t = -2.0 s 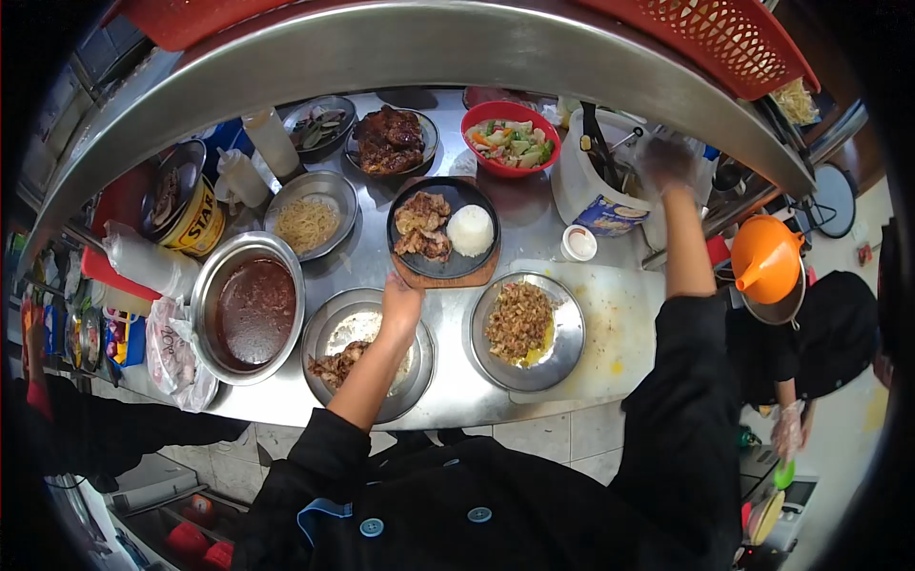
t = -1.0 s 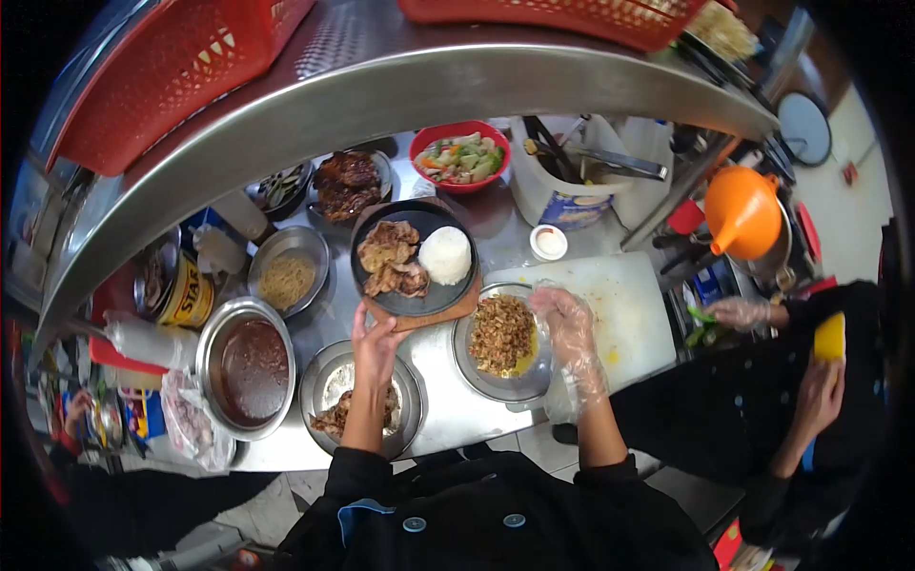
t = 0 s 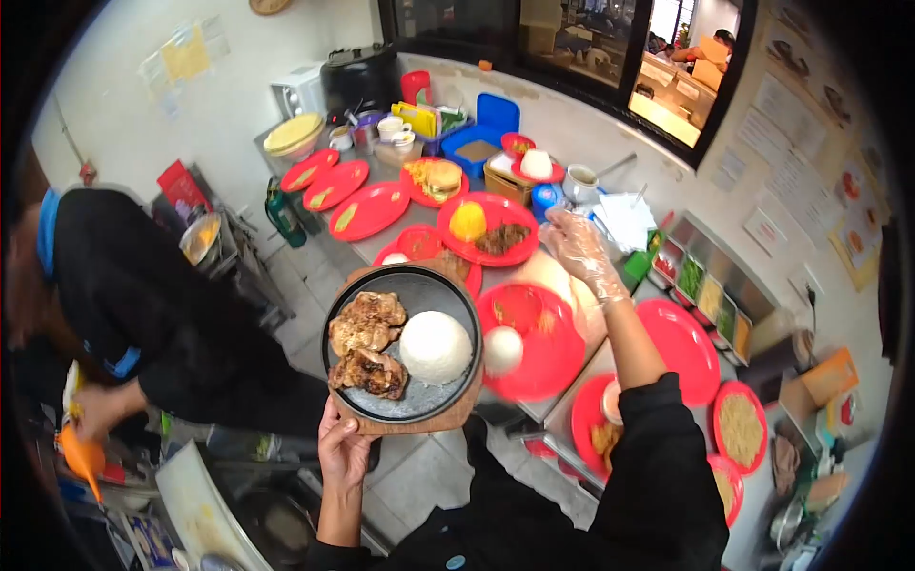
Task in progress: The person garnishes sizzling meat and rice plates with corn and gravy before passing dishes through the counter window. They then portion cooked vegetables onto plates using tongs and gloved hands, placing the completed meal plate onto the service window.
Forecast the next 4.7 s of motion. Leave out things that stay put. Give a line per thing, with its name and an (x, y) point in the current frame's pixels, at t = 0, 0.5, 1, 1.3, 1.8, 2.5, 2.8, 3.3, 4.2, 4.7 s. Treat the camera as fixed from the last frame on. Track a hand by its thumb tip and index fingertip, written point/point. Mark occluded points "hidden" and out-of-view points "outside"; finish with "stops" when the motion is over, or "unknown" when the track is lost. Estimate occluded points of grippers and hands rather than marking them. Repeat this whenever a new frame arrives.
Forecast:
sizzling plate with chicken and rice on wooden base: (403, 344) (446, 173) (440, 162) (442, 164) (439, 160) (376, 180) (328, 184) (294, 191) (304, 197) (315, 192)
white mug of gravy: (340, 138) (340, 138) (340, 138) (340, 138) (340, 138) (340, 138) (340, 138) (341, 135) (325, 123) (463, 155)
metal gravy ladle: hidden hidden hidden hidden hidden (350, 112) (350, 112) (350, 112) (343, 98) (514, 136)
handful of corn and mixed vegetables: hidden hidden hidden hidden hidden (394, 155) (345, 163) (306, 174) (323, 181) (339, 170)
left hand: (353, 422)/(344, 379) (406, 199)/(400, 189) (399, 183)/(399, 175) (403, 186)/(401, 177) (401, 187)/(399, 178) (335, 214)/(338, 204) (295, 213)/(297, 205) (266, 214)/(268, 212) (268, 216)/(273, 212) (274, 218)/(277, 207)
right hand: (547, 229)/(550, 218) (498, 139)/(505, 143) (499, 138)/(506, 144) (505, 126)/(509, 137) (441, 104)/(455, 117) (385, 99)/(385, 104) (374, 89)/(376, 95) (327, 145)/(326, 147) (335, 129)/(334, 134) (477, 176)/(475, 194)

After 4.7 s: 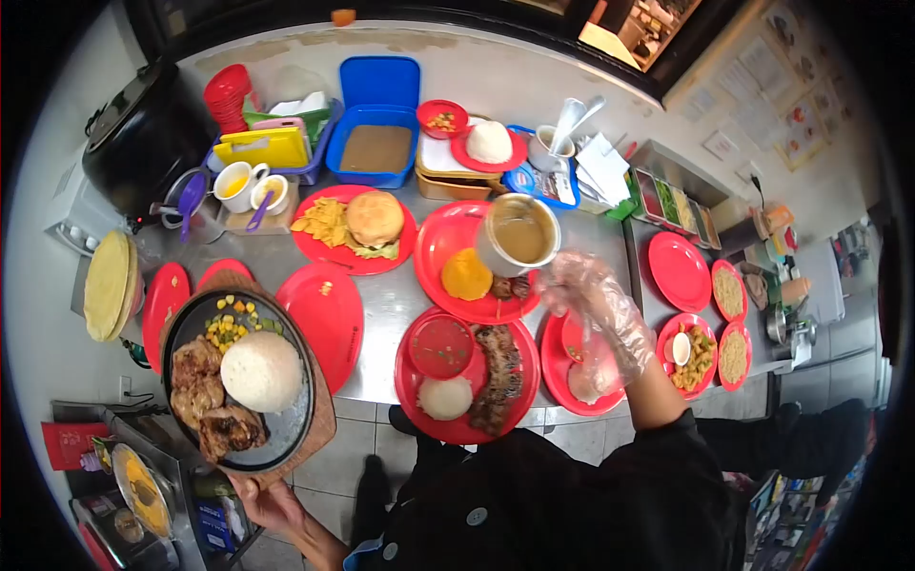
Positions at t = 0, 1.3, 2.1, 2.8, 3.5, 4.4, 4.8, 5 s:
sizzling plate with chicken and rice on wooden base: (240, 383) (562, 276) (583, 266) (618, 256) (554, 283) (609, 244) (623, 240) (618, 244)
white mug of gravy: (518, 236) (596, 248) stops
metal gravy ladle: (555, 160) (628, 249) (652, 218) (666, 213) (640, 243) (659, 196) (656, 193) (664, 183)
handful of corn and mixed vegetables: (236, 321) (586, 247) (609, 237) (644, 226) (579, 247) (646, 219) stops
left hand: (254, 481)/(223, 449) (527, 338)/(507, 299) (542, 320)/(525, 284) (577, 302)/(563, 263) (515, 354)/(495, 308) (564, 292)/(550, 257) (581, 283)/(568, 248) (577, 292)/(563, 252)
right hand: (554, 261)/(547, 280) (658, 241)/(647, 244) (709, 218)/(696, 220) (720, 215)/(708, 213) (667, 239)/(658, 239) (720, 189)/(705, 191) (713, 184)/(696, 185) (711, 189)/(700, 187)

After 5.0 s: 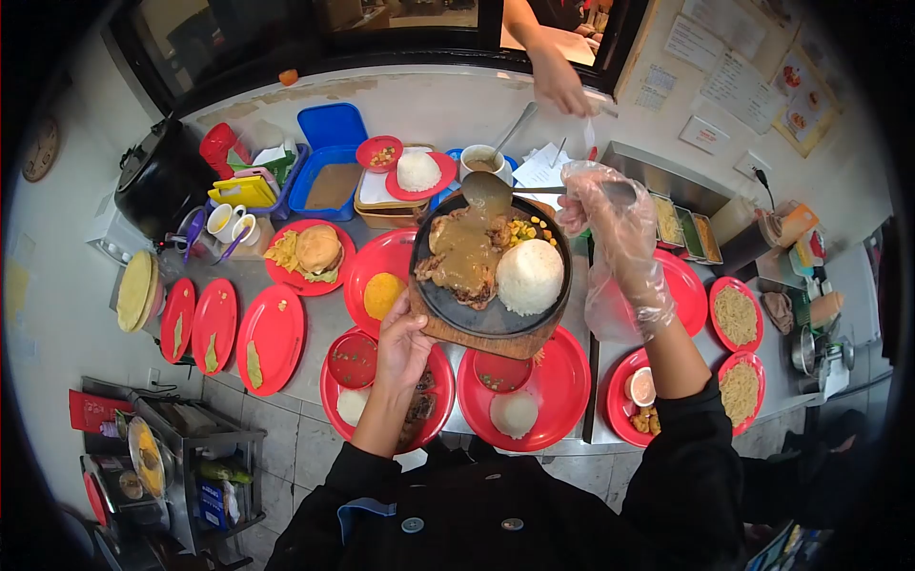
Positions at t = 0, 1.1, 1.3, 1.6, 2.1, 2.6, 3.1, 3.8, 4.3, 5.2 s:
sizzling plate with chicken and rice on wooden base: (490, 267) (363, 270) (331, 269) (314, 273) (364, 308) (286, 257) (266, 257) (291, 288) (267, 287) (267, 273)
metal gravy ladle: (535, 190) (577, 259) stops
stainless steel fridge door: hidden hidden hidden hidden (516, 471) (511, 482) (511, 482) (511, 482) (486, 490) hidden
clear plastic tub of sliced mushrooms: hidden hidden hidden hidden hidden hidden hidden (448, 557) (514, 537) (581, 401)
clear plastic tub lid: hidden hidden hidden hidden hidden hidden hidden (465, 545) (529, 528) (595, 388)
handful of corn and mixed vegetables: (528, 231) (401, 218) (373, 215) (371, 225) (426, 262) hidden hidden (356, 256) (330, 253) (323, 226)
left hand: (421, 319)/(424, 278) (294, 350)/(293, 310) (256, 343)/(261, 308) (227, 335)/(242, 306) (261, 361)/(282, 346) (239, 349)/(254, 310) (217, 338)/(227, 305) (196, 317)/(211, 295) (179, 318)/(190, 296) (187, 323)/(199, 293)
right hand: (580, 185)/(570, 186) (594, 416)/(588, 417) (493, 472)/(484, 454) (425, 432)/(433, 423) (494, 505)/(510, 506) (477, 397)/(482, 395) (492, 392)/(491, 391) outside (503, 556)/(516, 548) (585, 428)/(592, 419)

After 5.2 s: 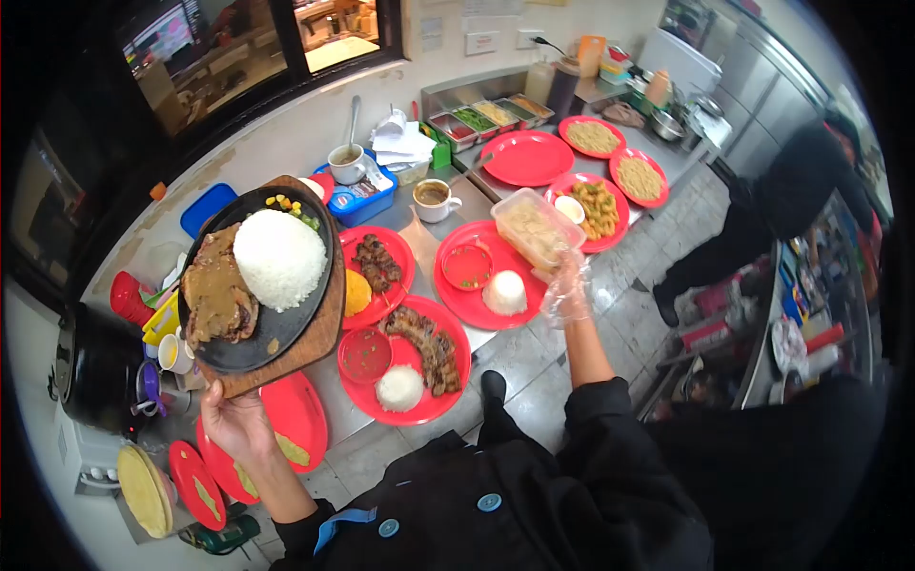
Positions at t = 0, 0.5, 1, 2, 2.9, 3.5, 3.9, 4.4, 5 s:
sizzling plate with chicken and rice on wooden base: (260, 283) (281, 236) (285, 246) (306, 231) (310, 231) (312, 229) (323, 220) (348, 192) (410, 173)
clear plastic tub of sliced mushrooms: (536, 231) (470, 185) (455, 175) (457, 186) stops
clear plastic tub lid: (538, 226) (466, 187) (450, 179) (450, 183) (453, 186) (451, 184) (451, 171) (426, 145) (417, 149)
handful of corn and mixed vegetables: (290, 208) (280, 164) (280, 173) (305, 156) (313, 157) (311, 153) (324, 146) (348, 124) (400, 124)
left hand: (210, 388)/(206, 353) (276, 350)/(255, 321) (290, 364)/(264, 334) (302, 343)/(268, 324) (309, 340)/(273, 325) (310, 341)/(272, 323) (323, 327)/(281, 310) (349, 287)/(307, 272) (428, 241)/(385, 232)
right hand: (557, 252)/(556, 248) (489, 194)/(485, 197) (472, 193)/(475, 189) (476, 199)/(473, 200) (467, 177)/(456, 174) (492, 179)/(475, 173) (482, 150)/(477, 150) (433, 120)/(433, 120) (458, 191)/(454, 189)

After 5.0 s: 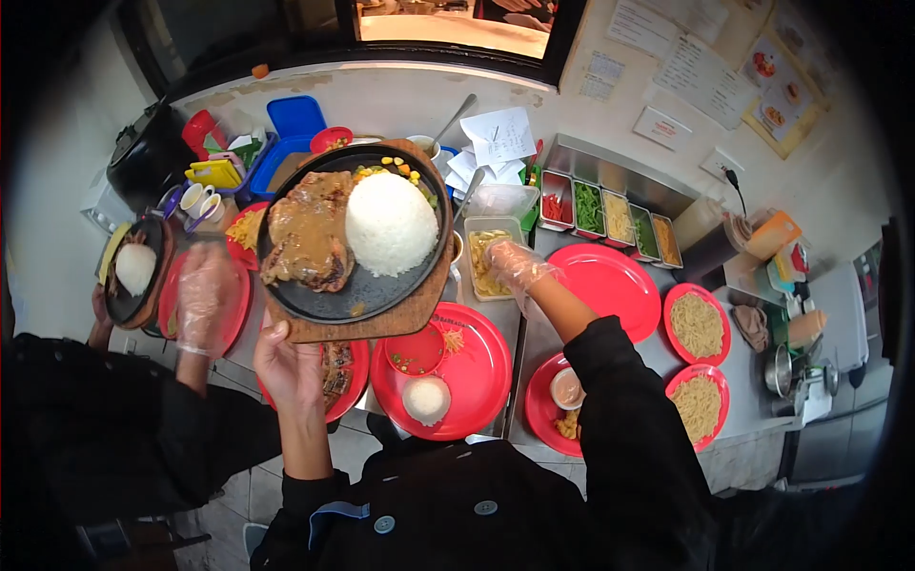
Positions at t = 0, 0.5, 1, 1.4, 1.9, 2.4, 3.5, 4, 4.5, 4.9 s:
sizzling plate with chicken and rice on wooden base: (356, 237) (391, 230) (429, 224) (478, 214) (442, 194) (429, 196) (395, 220) (424, 220) (452, 203) (481, 178)
handful of corn and mixed vegetables: (395, 170) (429, 177) (461, 173) (488, 171) (460, 139) (451, 144) (436, 158) (469, 168) (478, 153) (500, 145)
handful of mushroom slices: (495, 258) (525, 204) (418, 204) (433, 203) (382, 187) (370, 195) (353, 214) (392, 214) (381, 171) (409, 169)
left hand: (278, 327)/(279, 281) (329, 310)/(323, 270) (371, 288)/(374, 246) (390, 286)/(386, 241) (348, 282)/(343, 237) (335, 291)/(333, 245) (321, 315)/(313, 267) (351, 308)/(347, 257) (337, 297)/(339, 244) (369, 252)/(374, 212)
right hand: (496, 268)/(495, 263) (516, 211)/(517, 213) (414, 172)/(405, 161) (477, 126)/(477, 124) (505, 274)/(503, 265) (500, 275)/(500, 265) (527, 259)/(529, 256) (442, 134)/(450, 132) (528, 217)/(531, 226) (676, 224)/(676, 225)

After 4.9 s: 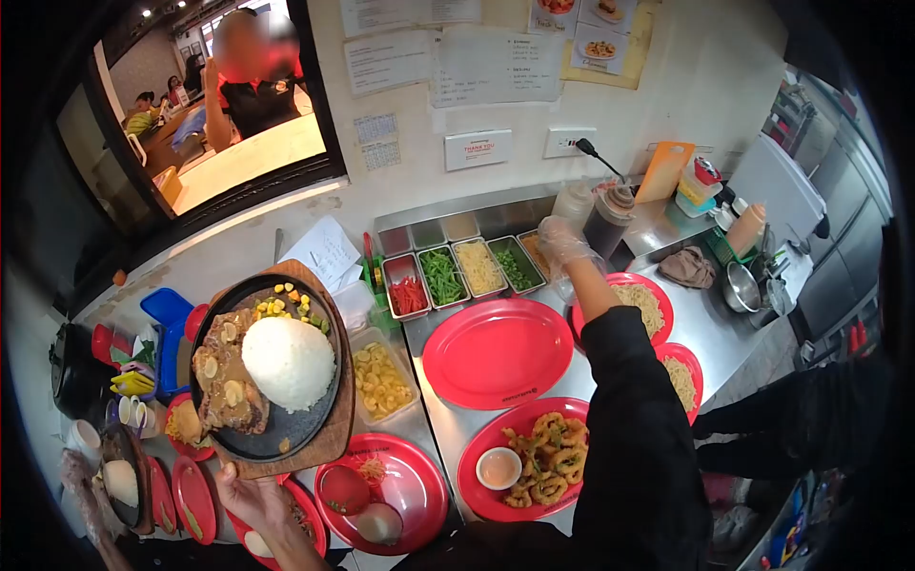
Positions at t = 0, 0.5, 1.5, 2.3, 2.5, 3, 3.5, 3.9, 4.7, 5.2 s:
sizzling plate with chicken and rice on wooden base: (269, 370) (285, 326) (323, 302) (256, 319) (247, 307) (214, 198) (224, 178) (169, 173) (169, 173) hidden
handful of corn and mixed vegetables: (289, 303) (310, 261) (348, 245) hidden hidden hidden hidden hidden hidden hidden
handful of mushroom slices: (223, 380) (237, 339) (288, 312) (264, 290) (253, 281) hidden hidden hidden hidden hidden
sizzling plate with sliced meat and rice on wooden base: (123, 478) (123, 478) (123, 478) (123, 478) (123, 478) (123, 478) (123, 478) (123, 478) (123, 478) (207, 464)
left hand: (228, 470)/(219, 429) (241, 428)/(234, 387) (277, 399)/(268, 354) (251, 377)/(253, 337) (240, 363)/(240, 326) (211, 239)/(209, 230) (219, 205)/(214, 196) (428, 299)/(435, 274) (265, 533)/(250, 508) (234, 541)/(211, 527)
right hand: (544, 235)/(545, 235) (534, 226)/(536, 225) (531, 227)/(535, 228) (324, 235)/(318, 228) (308, 189)/(306, 182) (748, 401)/(748, 392) (712, 451)/(716, 451) (723, 455)/(731, 456) (409, 341)/(391, 323) (461, 314)/(455, 299)

